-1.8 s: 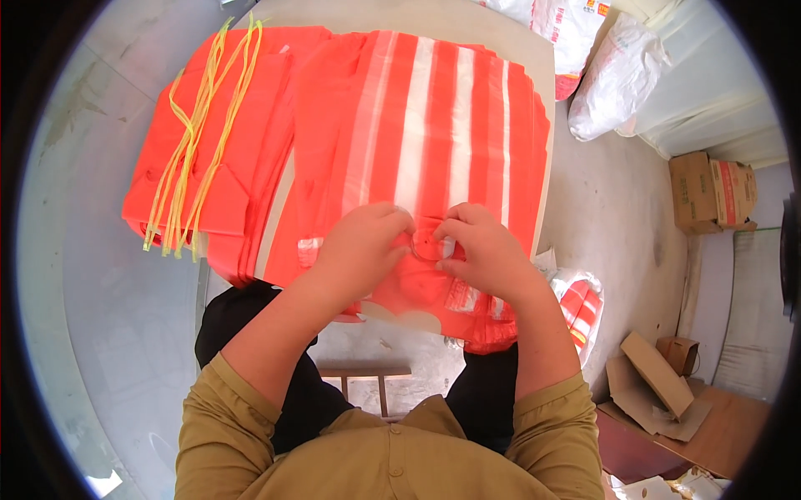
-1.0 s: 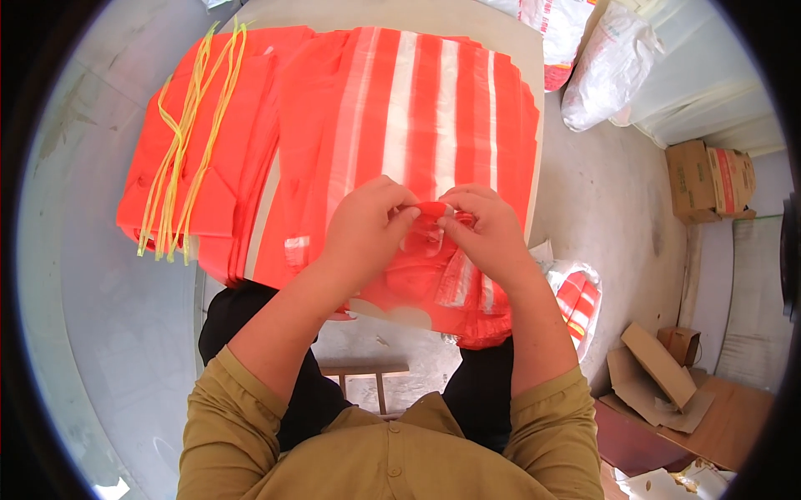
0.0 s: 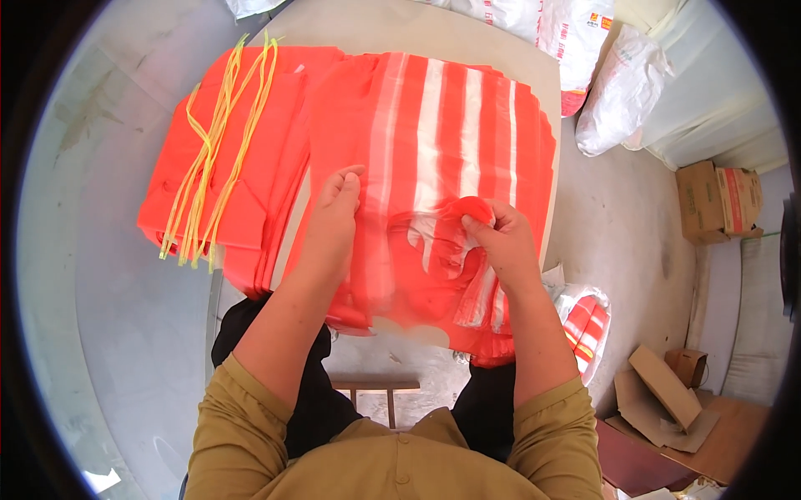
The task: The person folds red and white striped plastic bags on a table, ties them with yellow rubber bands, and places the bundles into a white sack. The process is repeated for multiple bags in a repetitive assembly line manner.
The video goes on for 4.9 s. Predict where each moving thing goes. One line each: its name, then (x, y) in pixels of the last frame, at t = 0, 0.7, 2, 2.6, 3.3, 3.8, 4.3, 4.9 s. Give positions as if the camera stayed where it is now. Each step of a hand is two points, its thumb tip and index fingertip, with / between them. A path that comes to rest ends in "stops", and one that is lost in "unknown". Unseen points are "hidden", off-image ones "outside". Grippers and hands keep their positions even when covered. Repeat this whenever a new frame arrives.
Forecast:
left hand: (349, 174)/(363, 169) (339, 178)/(355, 174) (344, 210)/(365, 219) (337, 211)/(359, 217) (325, 209)/(355, 217) (328, 210)/(377, 231) (340, 229)/(384, 288) (390, 265)/(395, 253)
right hand: (465, 217)/(462, 206) (481, 207)/(478, 197) (484, 201)/(480, 193) (483, 202)/(478, 192) (484, 200)/(479, 192) (483, 199)/(479, 194) (478, 199)/(476, 191) (472, 207)/(468, 197)

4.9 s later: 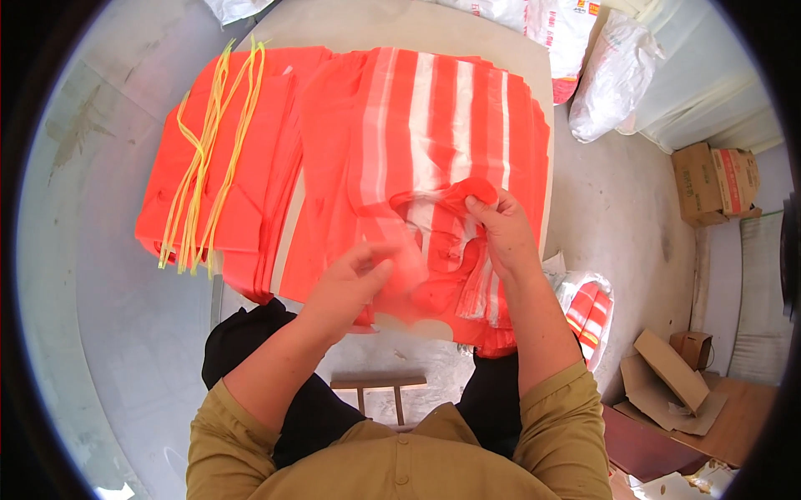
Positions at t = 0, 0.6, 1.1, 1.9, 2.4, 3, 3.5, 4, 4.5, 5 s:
red and white striped plastic bag bundle: (438, 154) (432, 158) (424, 180) (430, 167) (429, 166) (434, 168) (432, 168) (436, 169) (433, 164) (430, 163)
left hand: (388, 261)/(393, 248) (331, 273)/(331, 252) (304, 282)/(313, 253) (409, 266)/(416, 243) (400, 267)/(418, 255) (411, 264)/(423, 248) (412, 238)/(415, 235) (416, 252)/(422, 242) (412, 273)/(427, 261) (418, 274)/(434, 264)
right hand: (468, 198)/(464, 188) (449, 255)/(442, 246) (434, 290)/(427, 278) (436, 238)/(433, 215) (464, 241)/(459, 225) (466, 255)/(462, 243) (527, 233)/(529, 207) (533, 298)/(507, 280) (489, 249)/(472, 235) (464, 250)/(454, 236)

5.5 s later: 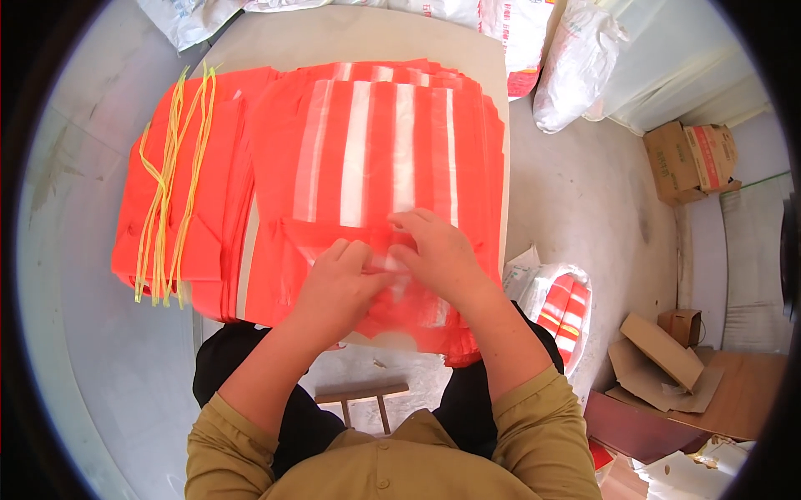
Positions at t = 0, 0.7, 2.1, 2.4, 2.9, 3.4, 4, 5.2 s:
red and white striped plastic bag bundle: (378, 172) (379, 174) (377, 167) (376, 167) (374, 209) (375, 206) (376, 209) (376, 201)
left hand: (372, 292)/(393, 276) (381, 265)/(380, 254) (348, 250)/(358, 227) (320, 255)/(332, 236) (334, 303)/(341, 270) (313, 258)/(304, 255) (303, 257)/(286, 252) (276, 263)/(286, 241)
right hand: (397, 246)/(394, 218) (401, 234)/(396, 217) (419, 254)/(398, 233) (425, 255)/(400, 237) (424, 279)/(414, 274) (431, 246)/(430, 231) (467, 265)/(467, 252) (477, 270)/(467, 255)

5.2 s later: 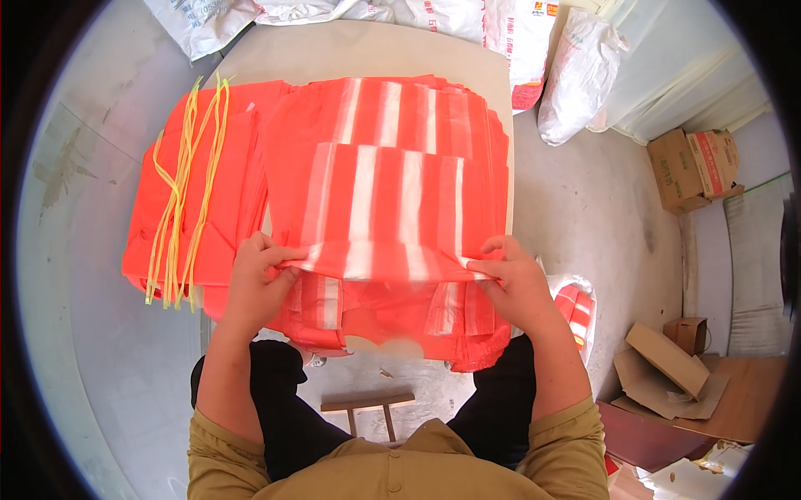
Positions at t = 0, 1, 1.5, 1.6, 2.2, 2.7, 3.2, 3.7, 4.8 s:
red and white striped plastic bag bundle: (386, 212) (389, 240) (390, 239) (391, 238) (389, 236) (389, 235) (392, 276) (386, 256) (395, 243)
left hand: (288, 270)/(299, 250) (300, 227)/(295, 228) (320, 245)/(310, 212) (340, 271)/(343, 228) (343, 271)/(359, 236) (353, 262)/(362, 238) (332, 289)/(342, 270) (359, 272)/(382, 238) (324, 265)/(338, 237)
right hand: (483, 279)/(473, 265) (489, 245)/(490, 233) (440, 292)/(423, 258) (440, 290)/(423, 254) (440, 274)/(415, 238) (432, 267)/(415, 241) (453, 284)/(436, 263) (418, 273)/(395, 240) (485, 246)/(472, 219)

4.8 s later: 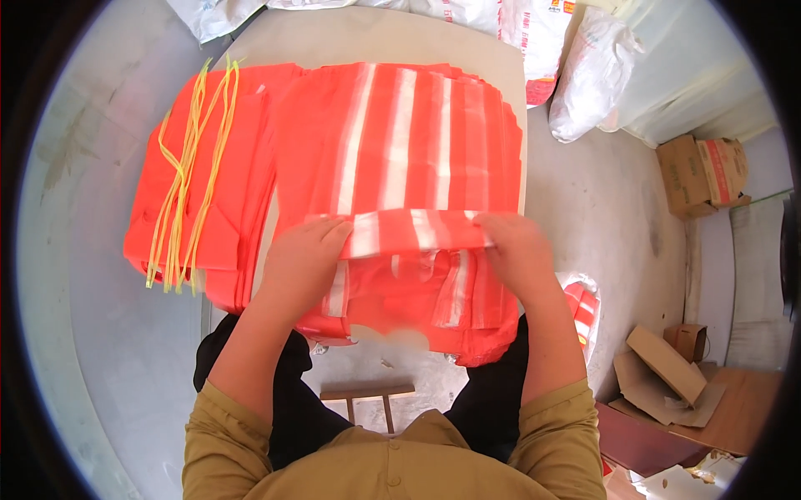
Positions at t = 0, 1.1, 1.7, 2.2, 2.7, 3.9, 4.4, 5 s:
red and white striped plastic bag bundle: (407, 231) (424, 226) (417, 221) (414, 222) (417, 231) (420, 235) (410, 240) (409, 245)
left hand: (333, 250)/(348, 222) (416, 298)/(436, 246) (407, 311)/(429, 275) (404, 315)/(428, 280) (400, 342)/(429, 300) (416, 348)/(434, 338) (399, 310)/(411, 279) (370, 264)/(372, 233)
right hand: (497, 238)/(485, 210) (434, 203)/(427, 182) (420, 156)/(415, 153) (412, 205)/(400, 172) (406, 194)/(416, 157) (417, 255)/(463, 199) (396, 262)/(447, 192) (398, 257)/(445, 193)

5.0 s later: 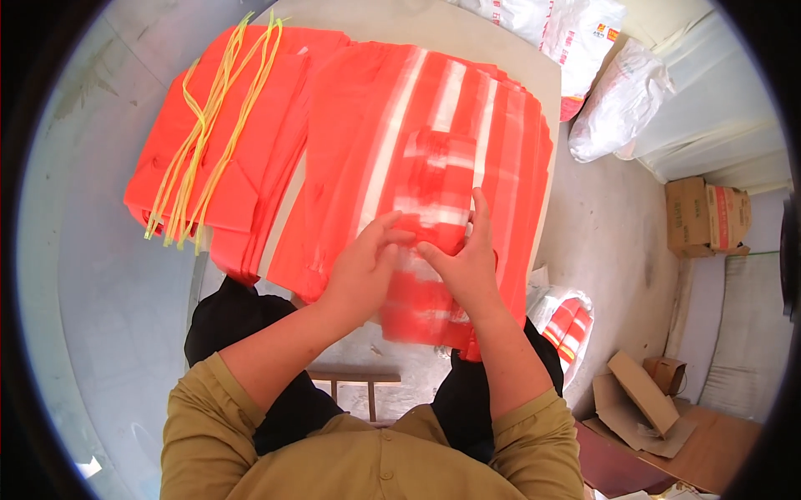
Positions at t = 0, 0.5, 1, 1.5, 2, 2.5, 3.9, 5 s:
red and white striped plastic bag bundle: (431, 235) (434, 237) (442, 238) (447, 240) (463, 241) (467, 250) stops
yellow tie band: (235, 131) (235, 131) (235, 131) (235, 131) (246, 117) (350, 134) (435, 227) (519, 256)
left hand: (391, 248)/(396, 217) (388, 229)/(395, 210) (426, 261)/(412, 226) (422, 255)/(406, 204) (224, 189)/(213, 186) (399, 211)/(401, 217) (430, 223)/(433, 218) (468, 257)/(481, 250)
right hand: (420, 245)/(475, 190) (418, 246)/(480, 187) (437, 241)/(488, 191) (441, 240)/(494, 191) (464, 238)/(510, 195) (479, 228)/(513, 202) (544, 271)/(545, 272) (586, 235)/(532, 220)

